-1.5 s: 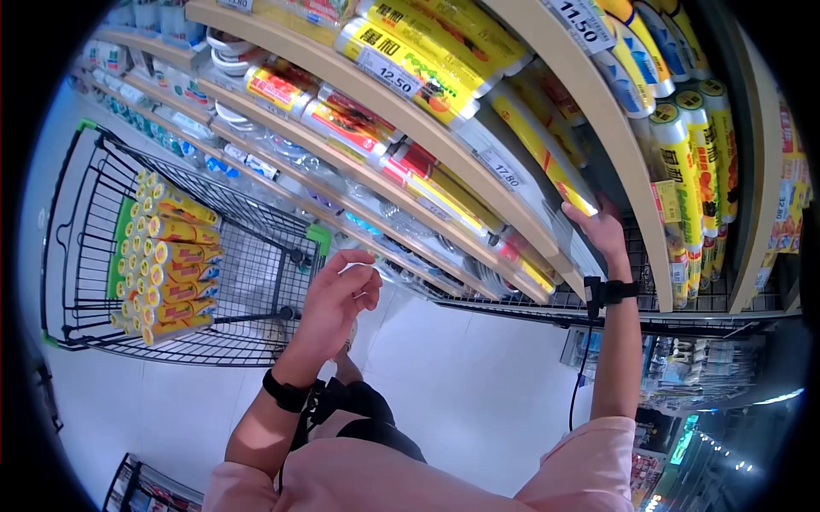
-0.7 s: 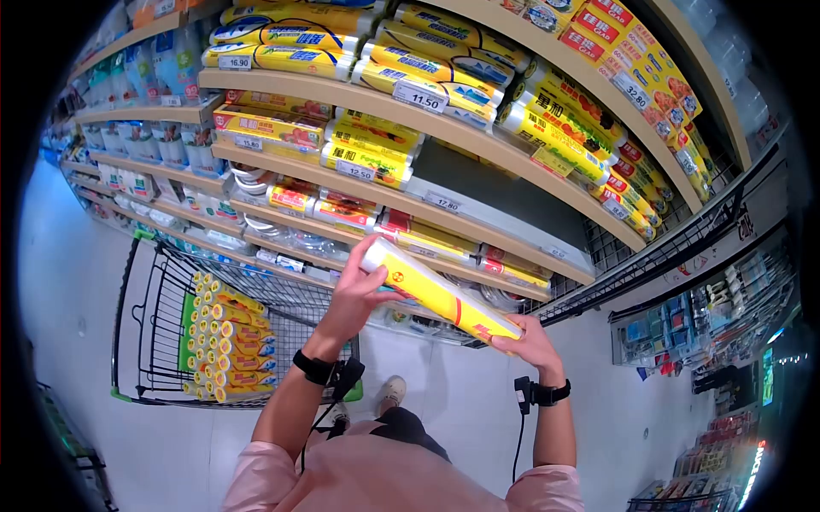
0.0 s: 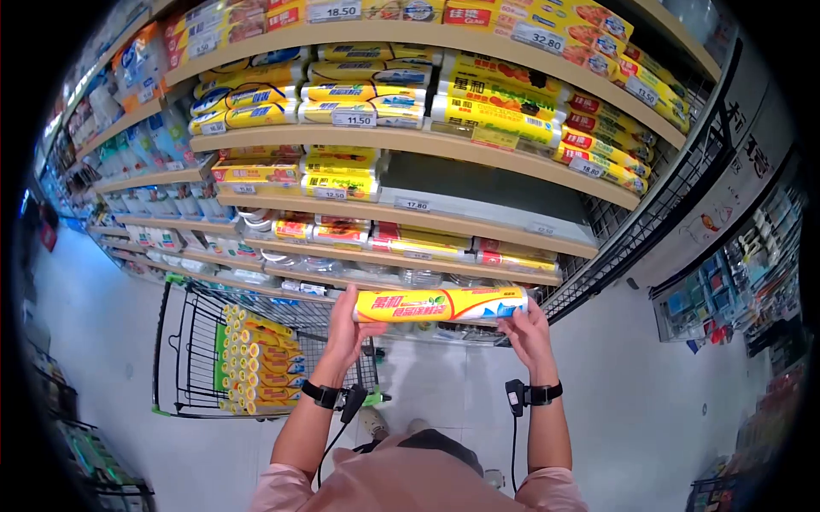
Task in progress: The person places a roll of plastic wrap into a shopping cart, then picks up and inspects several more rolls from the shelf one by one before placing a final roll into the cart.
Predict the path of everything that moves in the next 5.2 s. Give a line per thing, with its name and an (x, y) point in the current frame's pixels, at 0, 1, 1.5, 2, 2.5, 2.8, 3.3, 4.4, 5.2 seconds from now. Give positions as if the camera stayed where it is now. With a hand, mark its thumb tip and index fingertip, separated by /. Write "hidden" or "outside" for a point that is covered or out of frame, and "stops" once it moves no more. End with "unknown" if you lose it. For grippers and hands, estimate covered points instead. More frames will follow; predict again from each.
long yellow plastic wrap roll: (441, 305) (468, 344) (430, 354) (349, 361) (272, 346) (261, 332) (272, 333) hidden hidden
left hand: (352, 286)/(367, 295) (414, 355)/(395, 320) (371, 358)/(362, 343) (305, 378)/(293, 350) (240, 341)/(237, 336) (248, 332)/(236, 331) (266, 334)/(256, 327) (262, 329)/(261, 323) (316, 335)/(317, 339)
right hand: (517, 306)/(511, 294) (532, 339)/(526, 323) (495, 349)/(488, 332) (419, 356)/(414, 343) (356, 360)/(358, 353) (359, 368)/(360, 362) (382, 394)/(384, 384) (379, 365)/(378, 362) (434, 374)/(430, 372)

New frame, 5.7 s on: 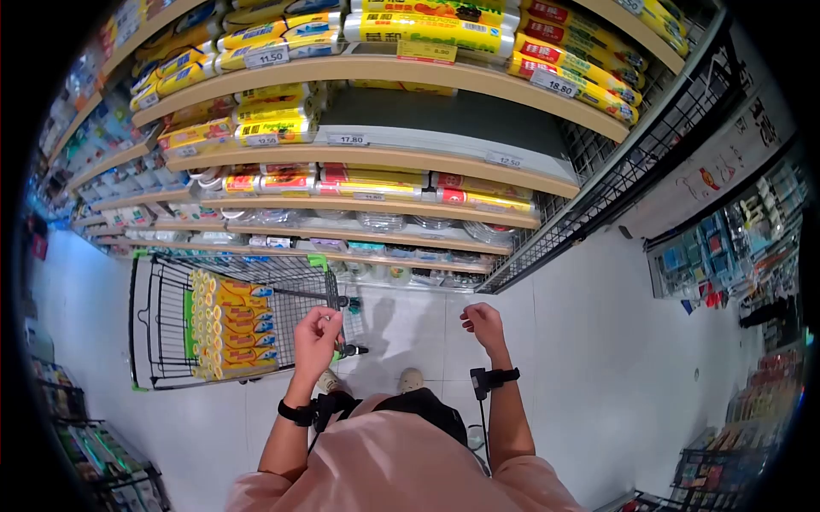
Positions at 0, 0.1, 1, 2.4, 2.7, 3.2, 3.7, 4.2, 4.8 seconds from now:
long yellow plastic wrap roll: (404, 88) (404, 88) (404, 88) (404, 88) (400, 84) (405, 88) (401, 96) (400, 95) (407, 120)
left hand: (339, 318)/(337, 320) (337, 326)/(335, 330) (282, 312)/(272, 299) (326, 255)/(319, 250) (325, 256)/(318, 248) (318, 259)/(312, 251) (309, 267)/(303, 260) (292, 271)/(288, 264) (263, 269)/(265, 266)
right hand: (469, 307)/(464, 312) (470, 296)/(468, 304) (470, 186)/(472, 173) (421, 91)/(435, 79) (432, 96)/(436, 78) (431, 98)/(434, 80) (428, 113)/(427, 95) (433, 111)/(441, 96) (441, 123)/(444, 135)

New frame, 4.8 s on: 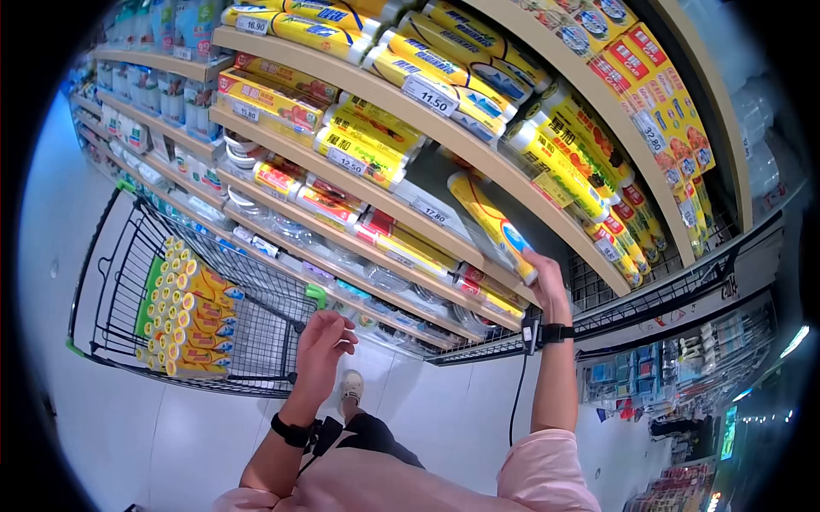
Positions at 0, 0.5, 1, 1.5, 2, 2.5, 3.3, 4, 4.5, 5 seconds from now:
long yellow plastic wrap roll: (493, 227) (421, 325) (418, 336) (417, 350) (438, 340) (481, 327) (479, 345) (348, 336) (266, 322) (240, 327)
left hand: (339, 324)/(340, 321) (361, 302)/(363, 290) (350, 333)/(352, 310) (341, 345)/(342, 309) (376, 349)/(363, 306) (481, 353)/(483, 303) (480, 369)/(490, 320) (296, 335)/(296, 297) (275, 343)/(278, 305) (258, 333)/(252, 304)
right hand: (527, 250)/(518, 256) (477, 362)/(466, 347) (498, 351)/(492, 334) (495, 374)/(510, 347) (511, 354)/(516, 330) (502, 335)/(487, 325) (482, 347)/(472, 334) (431, 368)/(430, 353) (271, 335)/(294, 311) (279, 344)/(288, 326)

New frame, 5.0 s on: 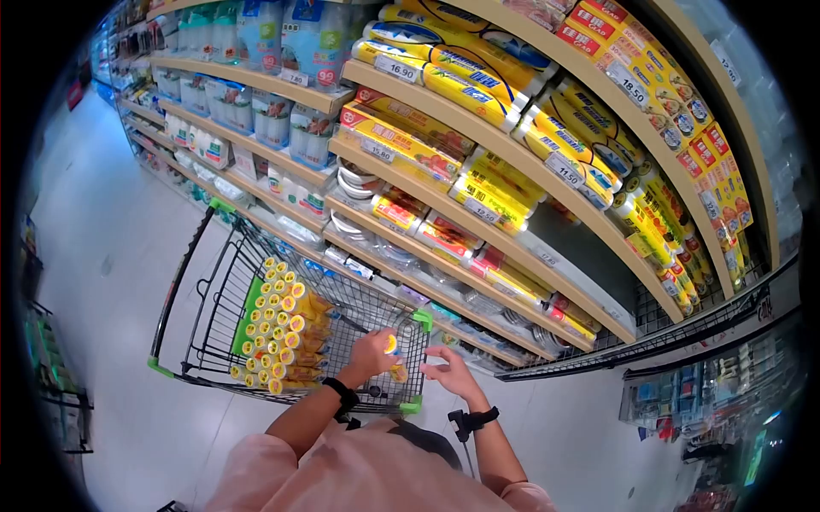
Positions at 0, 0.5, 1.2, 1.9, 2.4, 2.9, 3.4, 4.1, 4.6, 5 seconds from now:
long yellow plastic wrap roll: (393, 356) (347, 322) (319, 302) (340, 291) hidden hidden hidden hidden hidden hidden
short thick yellow and red plastic roll: (561, 211) (561, 211) (561, 211) (561, 211) (561, 211) (561, 211) (563, 216) (573, 244) (505, 326) (494, 327)
left hand: (397, 359)/(392, 333) (348, 326)/(337, 308) (315, 313)/(310, 298) (409, 344)/(403, 342) (461, 351)/(468, 338) (474, 342)/(476, 330) (465, 333)/(464, 324) (462, 333)/(463, 325) (471, 308)/(474, 289) (461, 339)/(469, 297)
right hand: (422, 368)/(427, 352) (444, 382)/(445, 379) (457, 383)/(456, 382) (531, 343)/(528, 341) (592, 256)/(593, 248) (573, 225)/(580, 210) (571, 240)/(574, 222) (577, 262)/(582, 267) (516, 359)/(530, 322) (540, 329)/(522, 325)

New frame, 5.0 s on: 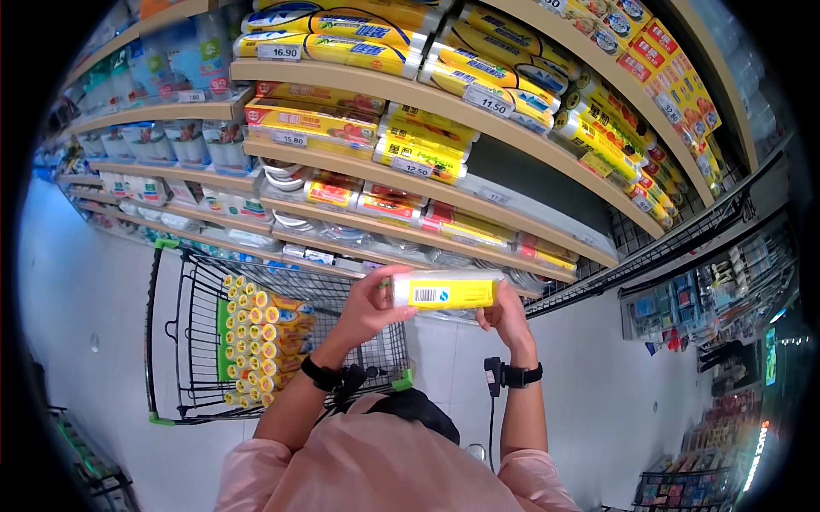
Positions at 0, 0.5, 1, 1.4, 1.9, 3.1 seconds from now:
short thick yellow and red plastic roll: (446, 291) (443, 288) (447, 291) (435, 288) (437, 287) (394, 326)
left hand: (412, 313)/(408, 266) (398, 306)/(388, 264) (397, 318)/(389, 266) (388, 310)/(380, 287) (398, 305)/(391, 279) (355, 339)/(351, 321)
right hand: (500, 280)/(481, 279) (495, 305)/(494, 266) (499, 301)/(498, 271) (489, 302)/(488, 272) (445, 323)/(446, 291) (442, 311)/(436, 309)

